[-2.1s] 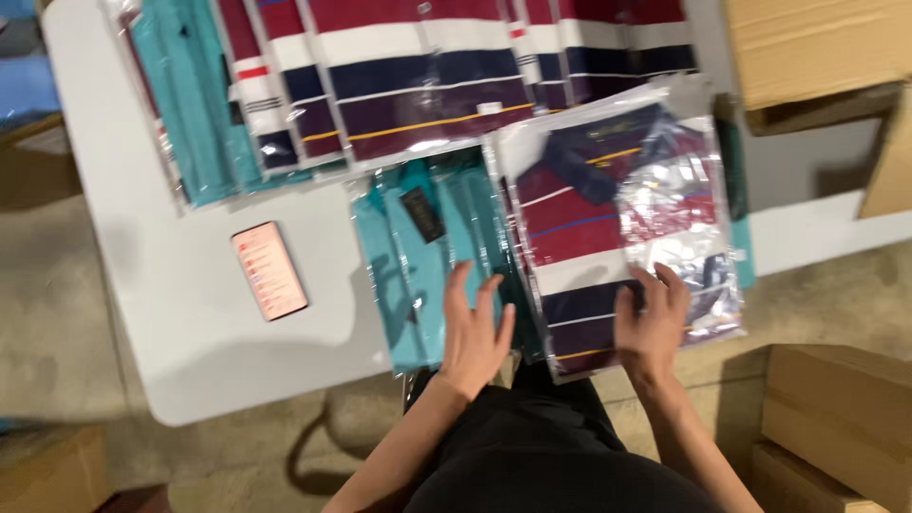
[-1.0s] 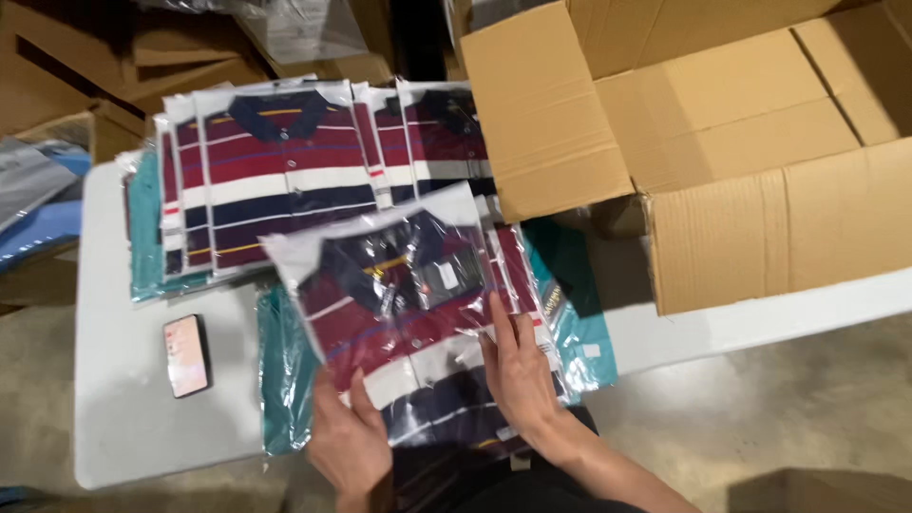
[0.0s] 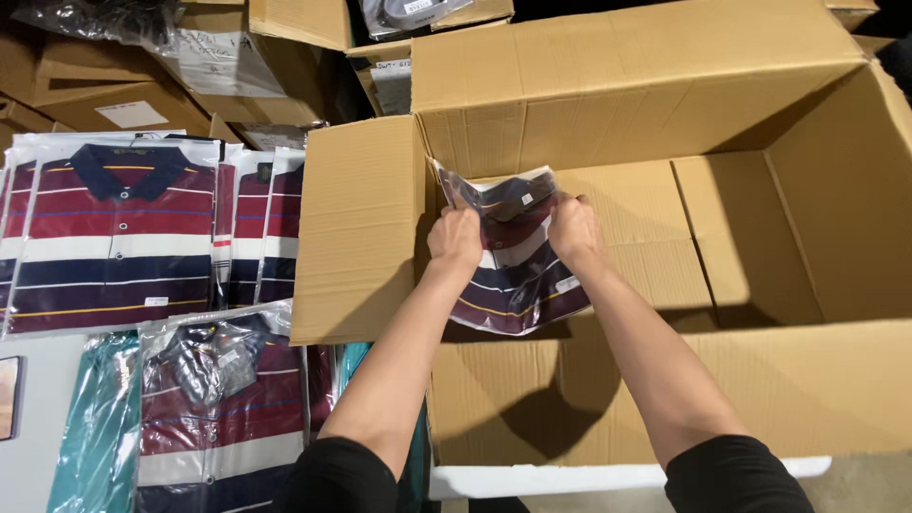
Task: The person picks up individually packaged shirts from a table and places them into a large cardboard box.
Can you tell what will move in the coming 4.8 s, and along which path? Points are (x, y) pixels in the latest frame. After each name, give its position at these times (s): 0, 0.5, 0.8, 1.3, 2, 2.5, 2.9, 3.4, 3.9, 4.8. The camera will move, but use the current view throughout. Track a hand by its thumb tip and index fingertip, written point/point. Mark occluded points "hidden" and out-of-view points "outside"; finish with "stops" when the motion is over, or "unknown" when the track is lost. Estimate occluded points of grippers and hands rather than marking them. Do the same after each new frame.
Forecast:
bagged maroon, white and navy striped polo shirt: (510, 249) (488, 240) (481, 243) (487, 249) (456, 269) (456, 269) (456, 269) (456, 269) hidden hidden
bagged maroon, white and navy striped polo shirt: (221, 427) (221, 427) (221, 427) (221, 427) (221, 427) (230, 443) (208, 447) (137, 462) (413, 293) (483, 250)
left hand: (463, 228)/(454, 199) (462, 255)/(452, 242) (457, 264)/(454, 235) (462, 258)/(456, 245) (212, 443)/(199, 435) (177, 483)/(131, 448) (180, 458)/(100, 451) outside (346, 350)/(336, 299) (474, 310)/(470, 262)
right hand: (551, 211)/(553, 204) (526, 288)/(519, 239) (483, 276)/(479, 256) (500, 309)/(478, 266) (270, 467)/(261, 420) (242, 478)/(275, 402) (218, 487)/(226, 420) (197, 493)/(179, 435) (470, 305)/(478, 253) (523, 292)/(502, 245)

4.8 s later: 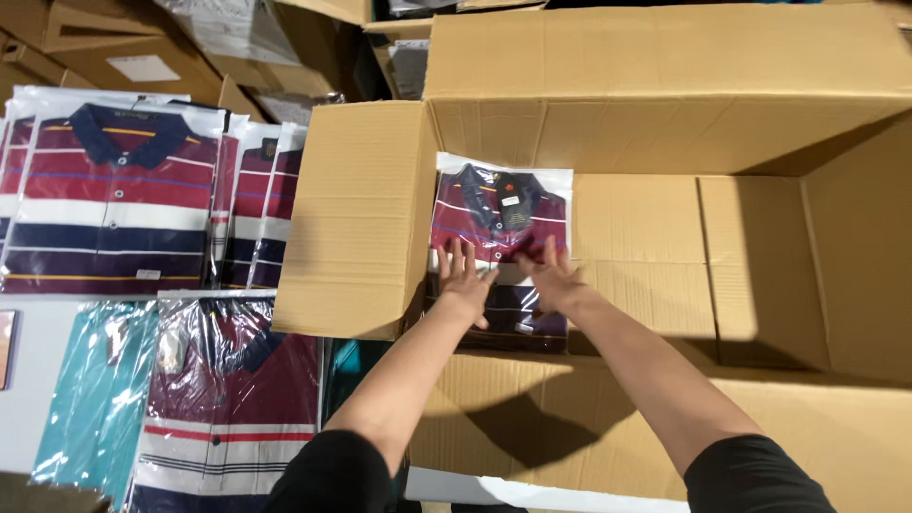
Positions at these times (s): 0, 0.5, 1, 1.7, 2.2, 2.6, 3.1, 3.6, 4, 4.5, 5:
bagged maroon polo shirt with white band and red stripe: (231, 413) (231, 413) (231, 413) (257, 402) (225, 433) (192, 433) (469, 289) (508, 256) (499, 258) (516, 251) (553, 221)
left hand: (486, 319)/(487, 267) (474, 304)/(492, 279) (264, 422)/(265, 398) (198, 446)/(130, 419) (122, 469)/(92, 468) outside (362, 376)/(367, 306) (455, 282)/(461, 238) (462, 313)/(485, 274) (493, 267)/(491, 260) (293, 403)/(313, 406)
right hand: (540, 304)/(522, 251) (528, 325)/(517, 289) (298, 435)/(278, 427) (263, 452)/(307, 387) (226, 478)/(241, 413) (214, 481)/(230, 417) (513, 324)/(539, 283) (542, 262)/(557, 226) (515, 324)/(503, 267) (525, 321)/(500, 263) (309, 404)/(308, 377)

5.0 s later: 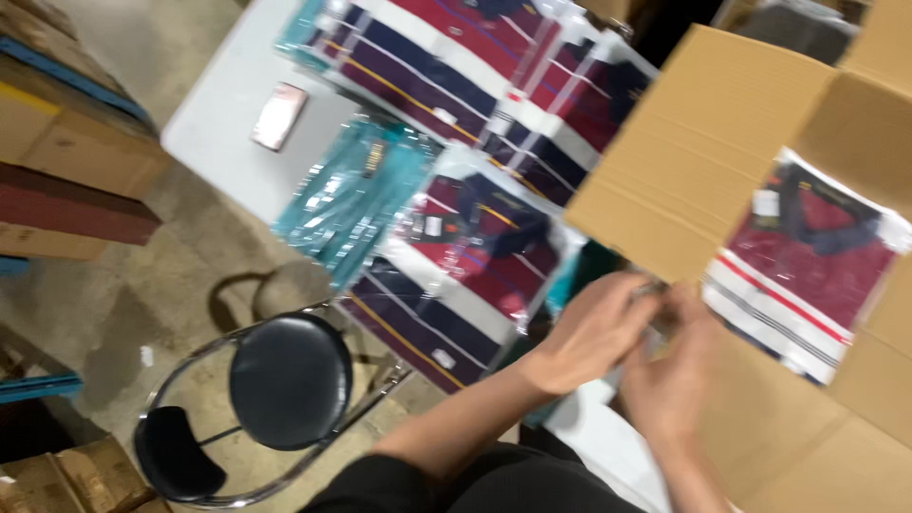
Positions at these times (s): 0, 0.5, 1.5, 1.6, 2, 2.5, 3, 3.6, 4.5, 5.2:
bagged maroon, white and navy striped polo shirt: (453, 271) (466, 269) (430, 263) (453, 261) (820, 273) (850, 266) (815, 260) (812, 229) stops
bagged maroon, white and navy striped polo shirt: (435, 50) (435, 50) (435, 50) (435, 50) (435, 50) (435, 50) (435, 50) (435, 50) (447, 19) (459, 24)
left hand: (641, 301)/(644, 313) (432, 275)/(388, 230) (377, 266)/(367, 218) (391, 267)/(400, 225) (688, 283)/(735, 223) (792, 276)/(803, 215) (748, 283)/(753, 263) (734, 239)/(745, 222) (409, 56)/(363, 4) (400, 36)/(404, 6)
right hand: (648, 309)/(677, 287) (473, 330)/(534, 304) (502, 337)/(505, 270) (519, 320)/(538, 272) (879, 359)/outside (902, 293)/outside (761, 343)/(766, 270) (753, 194)/(746, 200) (442, 96)/(497, 120) (477, 91)/(495, 78)

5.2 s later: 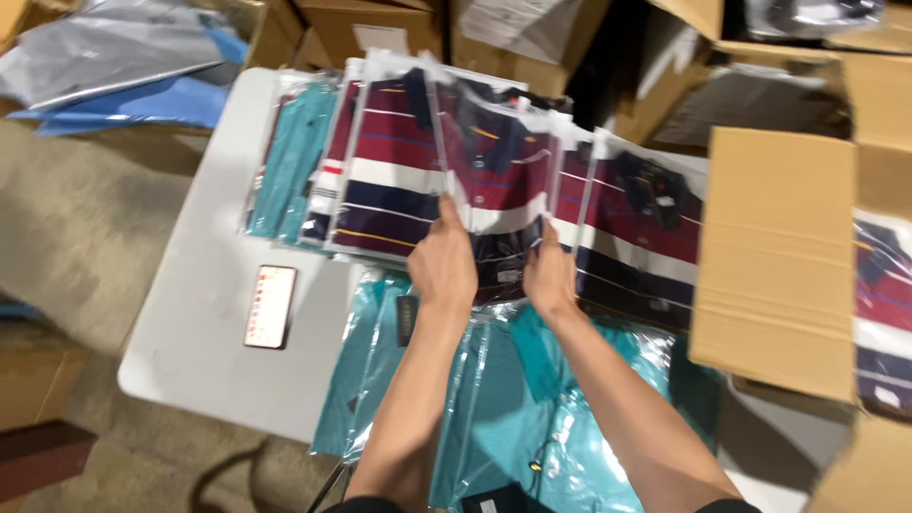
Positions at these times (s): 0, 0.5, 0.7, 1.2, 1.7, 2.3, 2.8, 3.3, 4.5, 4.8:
bagged maroon, white and navy striped polo shirt: (494, 192) (712, 244) outside outside (872, 312) (850, 309) (829, 306) (873, 291) stops
bagged maroon, white and navy striped polo shirt: (388, 164) (388, 164) (388, 164) (388, 164) (388, 164) (388, 164) (388, 164) (388, 164) (388, 164) (412, 161)
left hand: (452, 234)/(444, 201) (690, 350)/(675, 282) outside/(904, 323) outside (854, 366)/(854, 308) (811, 377)/(832, 338) (792, 332)/(752, 306) (868, 360)/(863, 332) (405, 250)/(388, 205) (391, 245)/(363, 200)
right hand: (536, 254)/(546, 234) (792, 361)/(819, 313) outside outside outside (885, 398)/(852, 328) (886, 389)/(846, 341) (862, 340)/(890, 281) (422, 265)/(422, 222) (401, 250)/(430, 205)

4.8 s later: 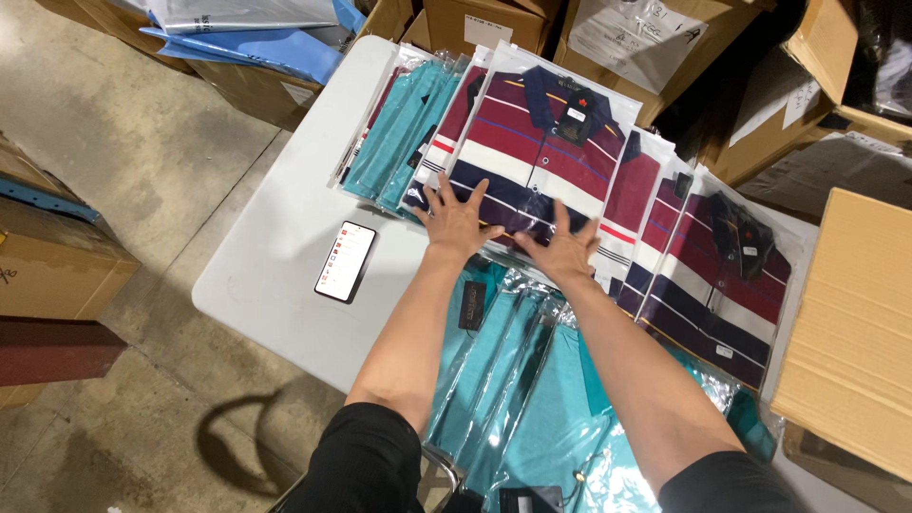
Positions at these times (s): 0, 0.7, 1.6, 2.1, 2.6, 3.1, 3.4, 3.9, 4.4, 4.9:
bagged maroon, white and navy striped polo shirt: (539, 157) (577, 193) outside outside outside outside outside outside stops
left hand: (501, 232)/(484, 183) (561, 243)/(544, 223) outside outside outside (892, 468)/(901, 447) (868, 459)/(882, 438) outside/(903, 452) (909, 447)/outside (594, 320)/(602, 300)
right hand: (515, 239)/(549, 203) (606, 255)/(619, 214) outside outside outside outside (889, 458)/(885, 403) outside/(909, 425) outside (601, 331)/(604, 297)

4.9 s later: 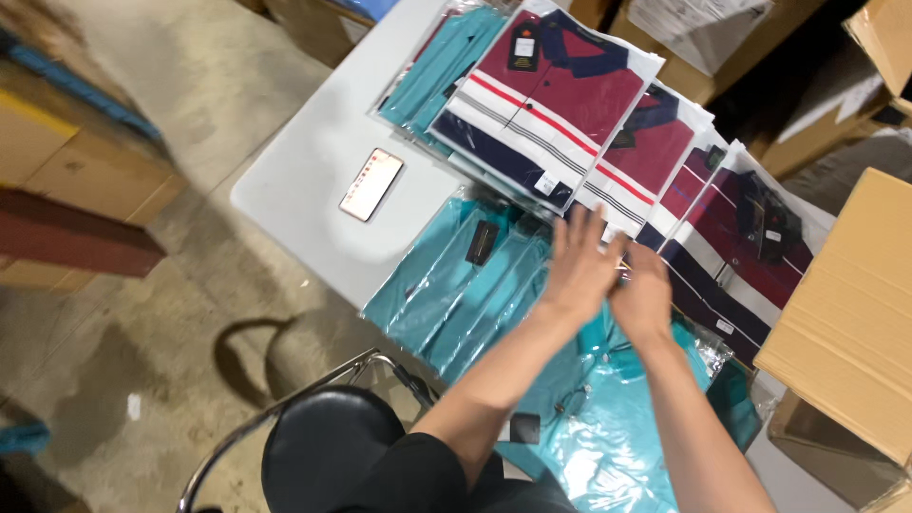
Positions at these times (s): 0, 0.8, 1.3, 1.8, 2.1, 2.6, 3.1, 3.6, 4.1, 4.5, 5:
bagged maroon polo shirt with white band and red stripe: (544, 107) (551, 102) (575, 145) (772, 232) outside outside outside (887, 384) (886, 380) outside outside
left hand: (612, 255)/(623, 235) (498, 141)/(451, 91) (512, 170)/(510, 130) (732, 264)/(770, 234) outside outside outside (862, 437)/(888, 423) (838, 424)/(874, 407) outside (801, 365)/(821, 332)
right hand: (617, 277)/(626, 241) (546, 173)/(601, 160) (599, 212)/(632, 181) (817, 365)/(850, 317) outside outside outside (909, 480)/outside (903, 454)/(911, 402) outside (827, 348)/(843, 315)

